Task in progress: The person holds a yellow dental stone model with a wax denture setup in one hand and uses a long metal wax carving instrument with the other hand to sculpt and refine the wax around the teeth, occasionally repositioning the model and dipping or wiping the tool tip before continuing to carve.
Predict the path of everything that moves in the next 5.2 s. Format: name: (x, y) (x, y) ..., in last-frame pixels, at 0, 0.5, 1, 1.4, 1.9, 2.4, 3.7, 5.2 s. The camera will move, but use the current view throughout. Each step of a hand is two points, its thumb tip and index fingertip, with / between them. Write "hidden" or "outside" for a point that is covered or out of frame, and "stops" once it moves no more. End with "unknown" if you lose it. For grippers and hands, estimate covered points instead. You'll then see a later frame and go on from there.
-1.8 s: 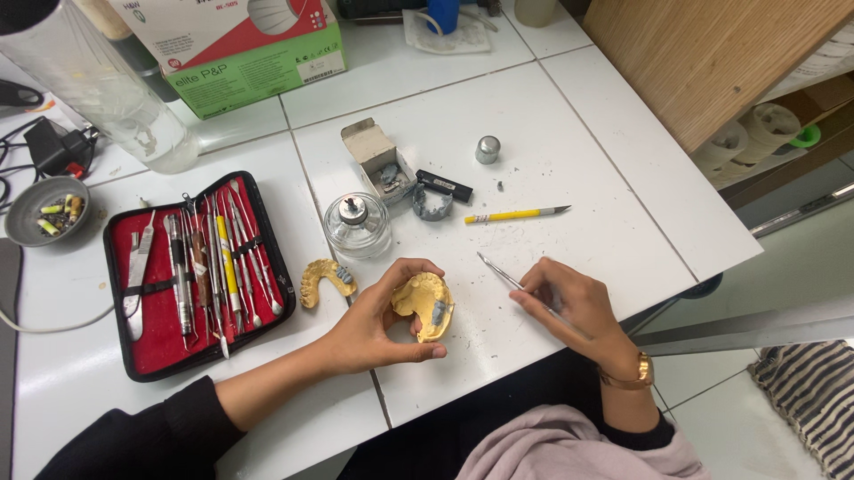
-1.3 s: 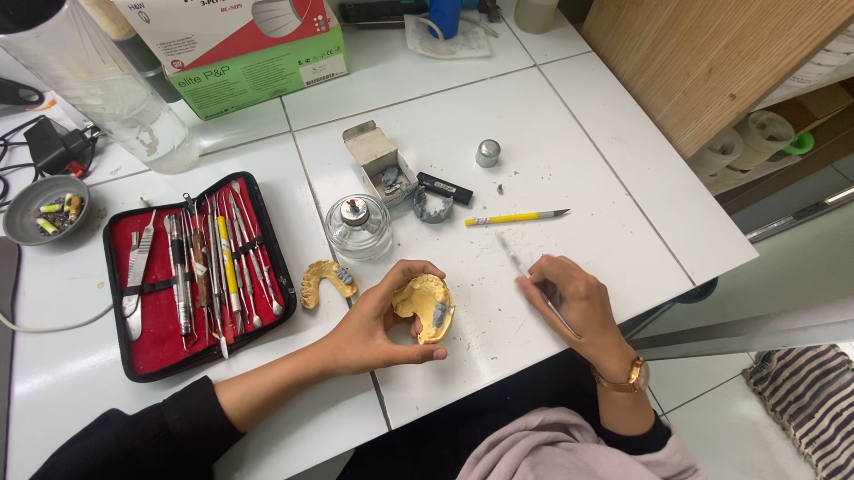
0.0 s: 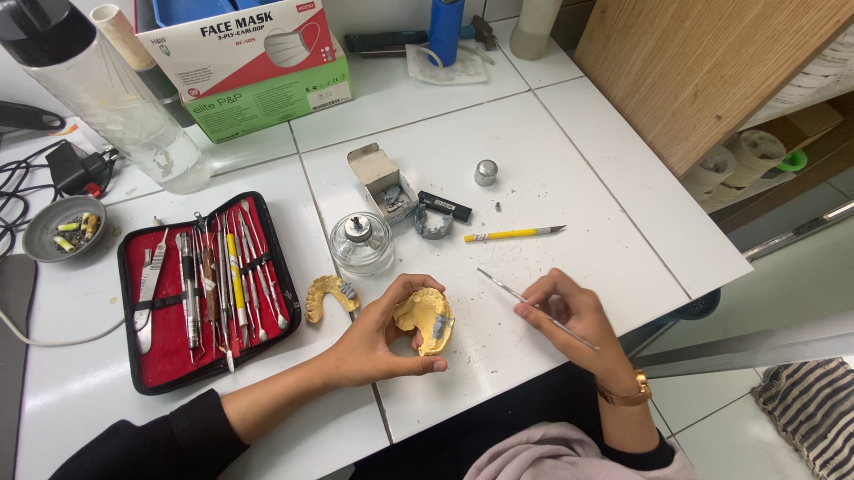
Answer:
yellow dental stone model with full base: (426, 317) (428, 319) (427, 320) (425, 320) (427, 320) (428, 321) (431, 319) (428, 336)
long metal wax carving instrument: (538, 309) (560, 302) (564, 299) (557, 299) (530, 316) (463, 241) (449, 234) (534, 343)
left hand: (442, 372)/(443, 294) (446, 374)/(446, 294) (443, 375)/(445, 296) (443, 374)/(445, 295) (444, 375)/(445, 296) (445, 372)/(444, 295) (448, 372)/(446, 294) (450, 388)/(440, 311)
right hand: (521, 308)/(531, 308) (555, 303)/(561, 302) (559, 301)/(568, 303) (552, 300)/(559, 301) (525, 317)/(533, 319) (461, 245)/(472, 238) (445, 233)/(450, 227) (498, 342)/(518, 334)

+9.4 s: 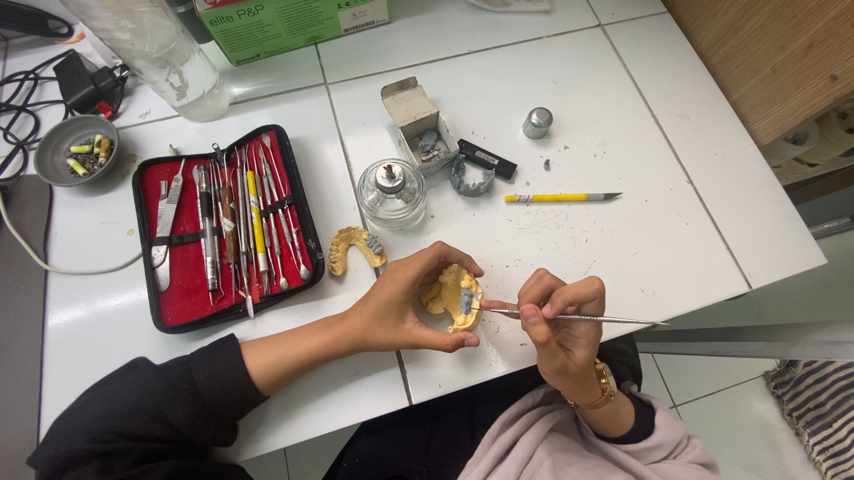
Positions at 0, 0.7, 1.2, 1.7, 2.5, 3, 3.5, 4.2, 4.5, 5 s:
yellow dental stone model with full base: (452, 295) (451, 294) (454, 292) (456, 290) (450, 285) (452, 286) (448, 289) (442, 291) (438, 291) (435, 292)
long metal wax carving instrument: (570, 317) (568, 315) (581, 291) (496, 191) (449, 192) (452, 189) (582, 262) (602, 300) (571, 312) (615, 292)
left hand: (470, 349)/(472, 274) (471, 346)/(472, 272) (470, 345)/(471, 270) (473, 341)/(474, 267) (466, 335)/(467, 268) (469, 336)/(469, 266) (465, 338)/(466, 269) (457, 336)/(455, 267) (451, 334)/(451, 267) (449, 336)/(448, 268)
right hand: (527, 305)/(550, 302) (523, 303)/(549, 301) (551, 287)/(569, 278) (476, 195)/(481, 178) (450, 202)/(475, 208) (451, 195)/(473, 196) (574, 260)/(599, 262) (599, 292)/(614, 313) (567, 303)/(580, 322) (615, 285)/(625, 303)

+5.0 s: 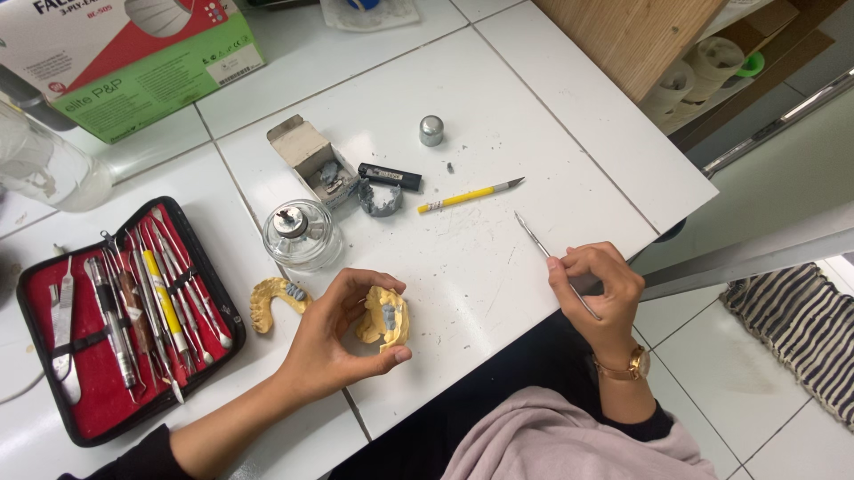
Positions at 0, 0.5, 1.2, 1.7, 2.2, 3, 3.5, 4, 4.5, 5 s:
yellow dental stone model with full base: (383, 316) (388, 314) (389, 312) (384, 301) (388, 299) (392, 297) (396, 309) stops
long metal wax carving instrument: (556, 267) (493, 319) (482, 326) (515, 298) (387, 202) (443, 226) (497, 271) (509, 294) stops
left hand: (407, 356)/(391, 289) (413, 355)/(396, 286) (416, 351)/(397, 282) (413, 337)/(391, 274) (417, 336)/(400, 271) (424, 341)/(402, 269) (425, 354)/(409, 282) (427, 360)/(411, 288) stops
right hand: (555, 259)/(567, 274) (492, 318)/(506, 335) (481, 328)/(498, 340) (514, 295)/(527, 306) (385, 202)/(405, 202) (433, 234)/(428, 219) (504, 271)/(487, 273) (507, 302)/(489, 292) (499, 304)/(482, 294) (498, 305)/(481, 295)

